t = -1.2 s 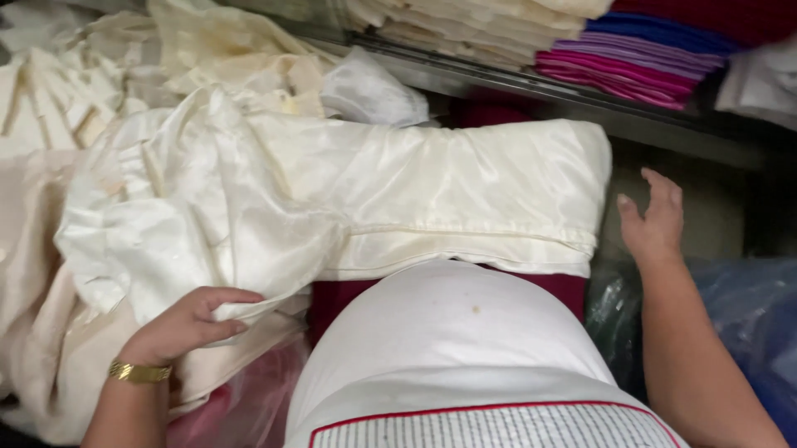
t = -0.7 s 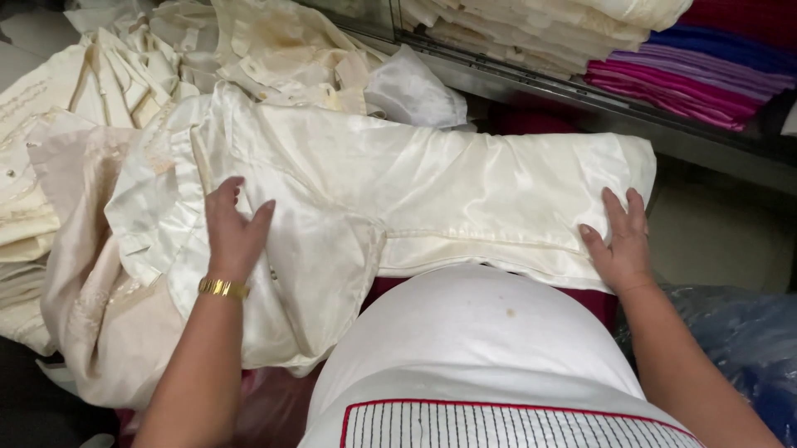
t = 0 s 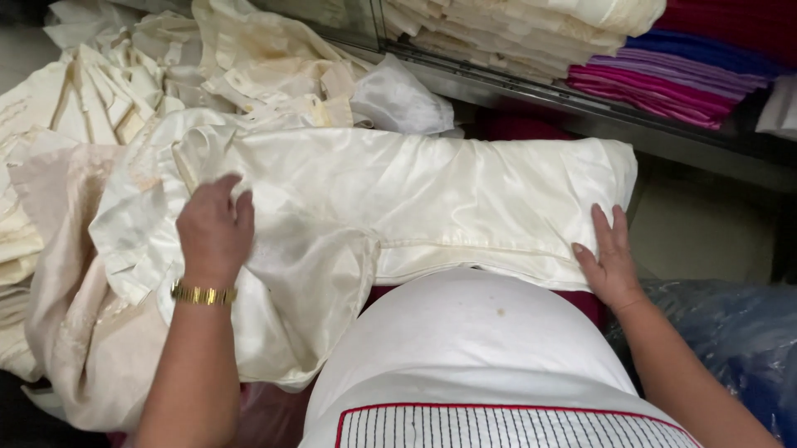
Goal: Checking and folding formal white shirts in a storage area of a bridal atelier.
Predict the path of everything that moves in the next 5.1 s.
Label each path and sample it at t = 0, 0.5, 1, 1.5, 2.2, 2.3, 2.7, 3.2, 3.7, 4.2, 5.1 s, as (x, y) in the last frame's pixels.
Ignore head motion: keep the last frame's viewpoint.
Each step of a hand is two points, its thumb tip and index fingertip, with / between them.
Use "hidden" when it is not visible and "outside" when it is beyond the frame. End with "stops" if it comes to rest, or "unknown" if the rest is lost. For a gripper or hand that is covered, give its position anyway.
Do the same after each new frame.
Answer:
ivory satin long-sleeved shirt: (355, 205) (353, 194) (351, 183) (354, 196) (345, 192) (342, 190) (342, 201) (358, 196) (361, 196) (374, 181) (355, 179)
left hand: (252, 197)/(243, 183) (223, 111)/(202, 122) (306, 157)/(297, 118) (280, 197)/(252, 176) (185, 279)/(144, 273) (182, 282)/(141, 268) (308, 257)/(294, 236) (415, 239)/(418, 191) (312, 173)/(306, 140) (327, 131)/(324, 90) (412, 226)/(439, 195)
right hand: (577, 246)/(596, 207) (575, 267)/(588, 228) (565, 266)/(572, 224) (581, 197)/(604, 166) (662, 183)/(679, 165) (667, 181)/(690, 157) (549, 202)/(524, 170) (506, 209)/(491, 174) (790, 175)/outside (727, 208)/(745, 177) (613, 228)/(590, 227)

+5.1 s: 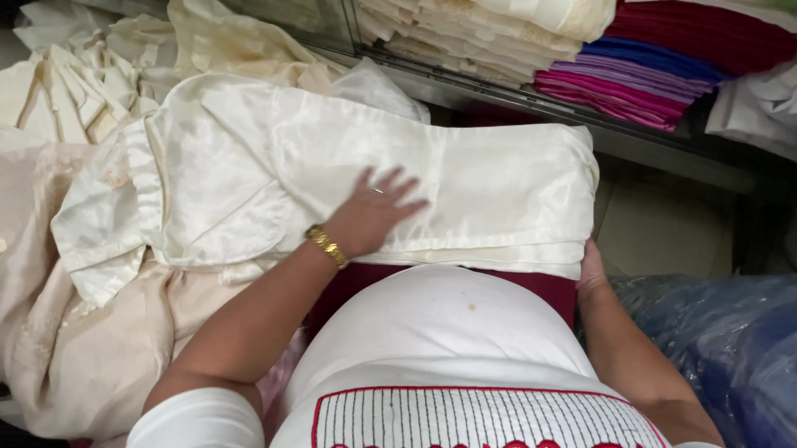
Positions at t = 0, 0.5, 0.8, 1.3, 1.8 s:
ivory satin long-sleeved shirt: (330, 180) (324, 177) (263, 173) (246, 177) (263, 168)
left hand: (384, 225)/(410, 194) (425, 263)/(411, 260) (418, 254)/(405, 259) (408, 258)/(410, 253) (366, 264)/(381, 242)
right hand: (578, 227)/(558, 227) (604, 175)/(598, 162) (404, 109)/(408, 77) (439, 165)/(438, 164) (411, 142)/(412, 135)

